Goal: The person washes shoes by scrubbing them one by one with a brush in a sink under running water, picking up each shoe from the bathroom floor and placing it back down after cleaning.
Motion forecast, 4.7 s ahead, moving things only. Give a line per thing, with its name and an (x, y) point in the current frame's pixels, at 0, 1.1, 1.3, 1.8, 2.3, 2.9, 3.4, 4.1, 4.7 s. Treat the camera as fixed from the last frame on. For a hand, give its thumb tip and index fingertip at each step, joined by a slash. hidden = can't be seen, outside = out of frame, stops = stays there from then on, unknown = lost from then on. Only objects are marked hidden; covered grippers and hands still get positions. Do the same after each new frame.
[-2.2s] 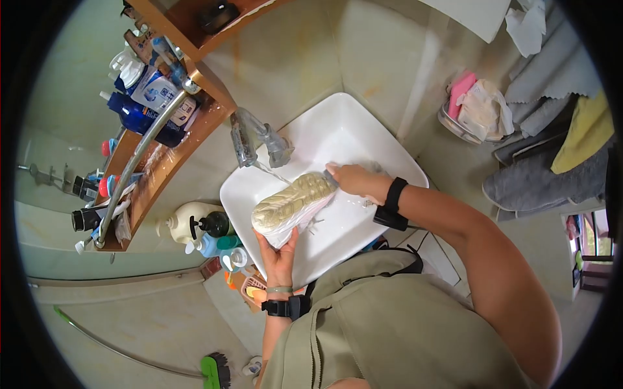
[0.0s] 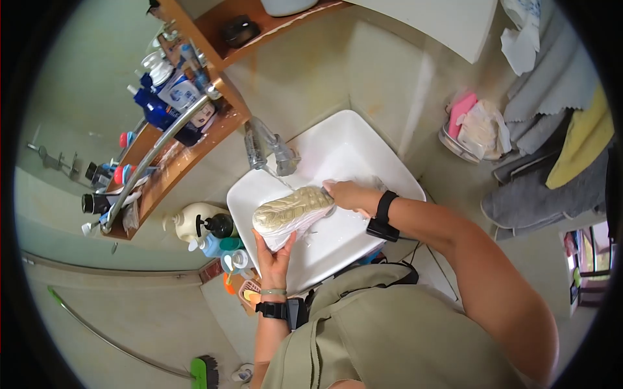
pink scrub brush: (329, 191) (303, 126) (302, 132) (350, 169) (300, 261) (221, 362) (209, 367) (236, 349) (253, 354)
white and pink running sneaker: (292, 214) (302, 195) (297, 204) (283, 265) (252, 388) outside outside outside (334, 388)
left hand: (254, 228)/(266, 217) (258, 203)/(275, 192) (251, 214)/(270, 202) (226, 303)/(246, 274) outside outside outside outside outside
right hand: (332, 195)/(329, 189) (296, 146)/(309, 121) (298, 151)/(309, 126) (344, 176)/(347, 174) (302, 274)/(307, 266) (229, 367)/(225, 362) (215, 372)/(213, 367) (240, 353)/(237, 348) (256, 358)/(255, 352)

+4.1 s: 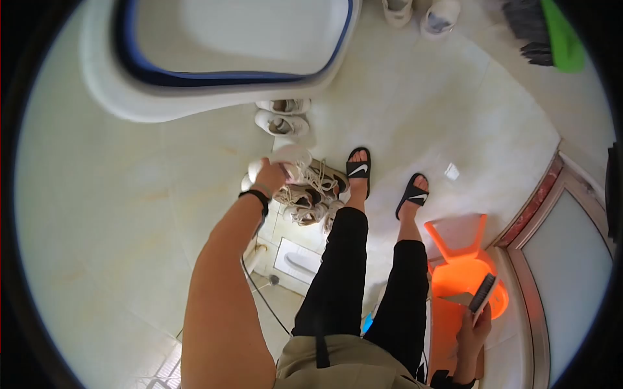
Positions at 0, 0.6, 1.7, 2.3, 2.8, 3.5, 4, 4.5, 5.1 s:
pink scrub brush: (481, 299) (456, 252) (452, 247) (499, 347) outside outside outside outside outside
white and pink running sneaker: (287, 162) (279, 152) (277, 157) (277, 157) hidden hidden hidden hidden hidden
white and pink running sneaker: (247, 183) (247, 183) (259, 192) (488, 358) hidden outside outside outside outside
left hand: (279, 181)/(280, 177) (266, 171)/(267, 169) (258, 213)/(262, 209) (375, 387)/outside unknown
right hand: (468, 311)/(480, 293) (446, 262)/(454, 250) (443, 256)/(450, 245) (487, 357)/(488, 345) outside outside outside outside outside

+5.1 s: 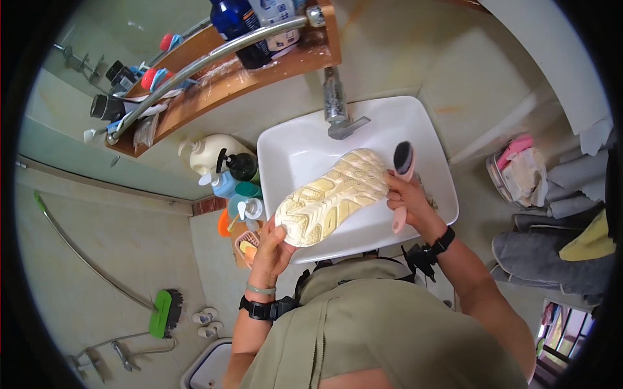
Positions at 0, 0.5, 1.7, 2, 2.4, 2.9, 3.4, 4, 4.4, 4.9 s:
pink scrub brush: (403, 170) (371, 94) (382, 115) (358, 165) (385, 168) (354, 165) (351, 167) (382, 169) (360, 161) (330, 176)
white and pink running sneaker: (331, 197) (340, 177) (349, 174) (340, 179) (347, 176) (339, 178) (341, 181) (346, 183) (339, 185) (350, 190)
left hand: (277, 225)/(292, 203) (293, 176)/(312, 172) (313, 161)/(328, 162) (319, 167)/(332, 168) (313, 166)/(325, 169) (313, 173)/(323, 174) (314, 172)/(324, 173) (314, 176)/(323, 177) (318, 178)/(325, 180) (301, 171)/(322, 174)
right hand: (387, 175)/(388, 173) (367, 106)/(370, 105) (371, 130)/(376, 122) (367, 183)/(368, 150) (395, 179)/(386, 155) (362, 181)/(355, 153) (364, 179)/(362, 151) (384, 177)/(386, 159) (361, 173)/(363, 152) (334, 207)/(332, 166)

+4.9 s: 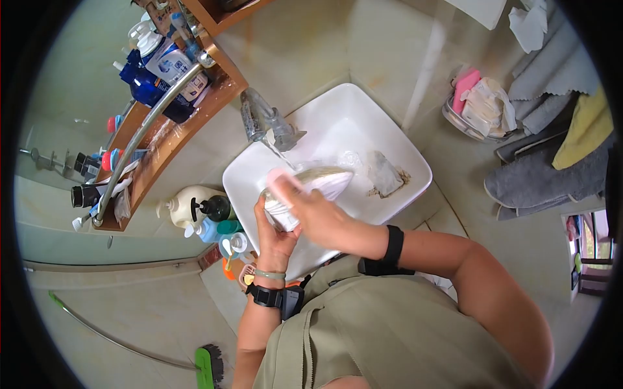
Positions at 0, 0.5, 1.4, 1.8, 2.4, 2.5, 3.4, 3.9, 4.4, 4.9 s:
pink scrub brush: (284, 188) (356, 174) (313, 163) (318, 156) (329, 123) (346, 149) (248, 336) (230, 338) (240, 327) (261, 325)
white and pink running sneaker: (311, 193) (316, 190) (276, 221) (254, 224) (237, 278) (233, 307) (333, 387) outside (355, 379) (360, 369)
left hand: (259, 193)/(282, 188) (278, 195)/(287, 193) (299, 271)/(262, 237) (287, 275)/(261, 253) (298, 326)/(269, 309) (297, 341)/(266, 331) (339, 381)/(330, 384) outside (362, 381)/(364, 379) (363, 368)/(365, 367)
right hand: (299, 214)/(282, 178) (355, 170)/(353, 158) (314, 157)/(306, 148) (314, 163)/(318, 149) (313, 120)/(324, 126) (327, 146)/(348, 148) (260, 340)/(249, 335) (234, 341)/(229, 336) (245, 329)/(241, 325) (265, 328)/(263, 323)

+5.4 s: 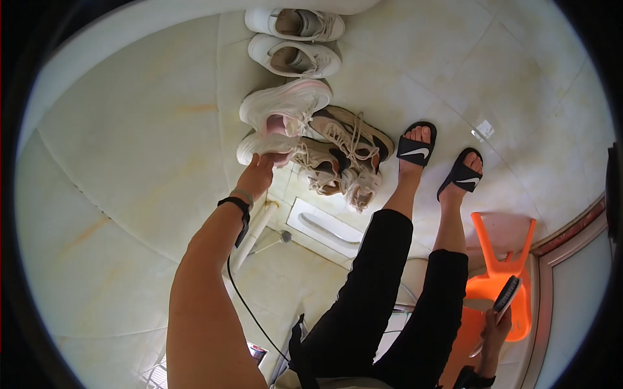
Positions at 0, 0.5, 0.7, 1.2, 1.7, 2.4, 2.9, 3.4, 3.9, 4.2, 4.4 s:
pink scrub brush: (505, 300) (511, 298) (506, 298) (504, 295) (492, 335) outside outside outside outside outside outside
white flat sneaker with tan sole: (295, 24) (295, 24) (295, 24) (321, 26) (476, 210) outside outside outside outside outside outside
white flat sneaker with tan sole: (294, 57) (294, 57) (294, 57) (312, 60) (425, 159) hidden outside outside outside outside outside
left hand: (263, 173)/(267, 163) (275, 176)/(275, 168) (295, 115)/(300, 100) (295, 35)/(297, 28) (399, 256)/(417, 230) unknown
right hand: (490, 309)/(498, 299) (497, 307)/(504, 296) (492, 306)/(498, 298) (489, 301)/(492, 299) (478, 342)/(485, 334) outside outside outside outside outside outside

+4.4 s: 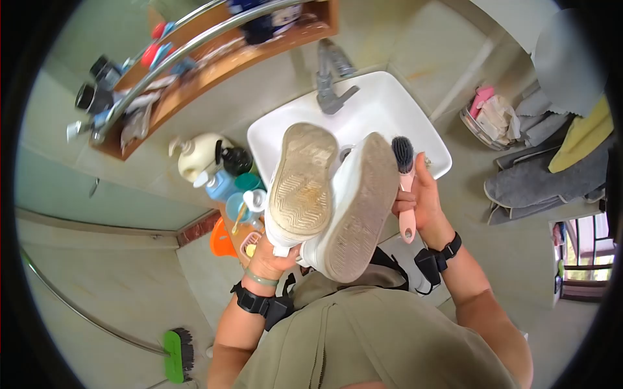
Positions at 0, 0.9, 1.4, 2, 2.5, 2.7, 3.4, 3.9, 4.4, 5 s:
pink scrub brush: (405, 173) (481, 166) (519, 237) (521, 269) outside outside (501, 364) (502, 171) (367, 76) (369, 81)
white flat sneaker with tan sole: (355, 207) (427, 177) (479, 214) (493, 235) (496, 375) outside outside hidden hidden hidden
white flat sneaker with tan sole: (302, 185) (323, 176) (318, 175) (306, 176) (296, 175) (288, 173) (320, 175) (317, 170) (347, 169) (346, 151)
left hand: (301, 232)/(304, 208) (324, 188)/(327, 185) (310, 194)/(309, 190) (301, 193)/(302, 191) (283, 195)/(281, 190) (278, 197)/(277, 190) (315, 192)/(297, 175) (334, 206)/(325, 202) (321, 182)/(322, 167) (319, 146)/(330, 144)
right hand: (415, 152)/(399, 161) (471, 156)/(474, 166) (520, 227)/(517, 235) (525, 263)/(520, 262) outside outside (507, 356)/(511, 357) (492, 161)/(482, 163) (353, 86)/(356, 87) (354, 92)/(358, 92)

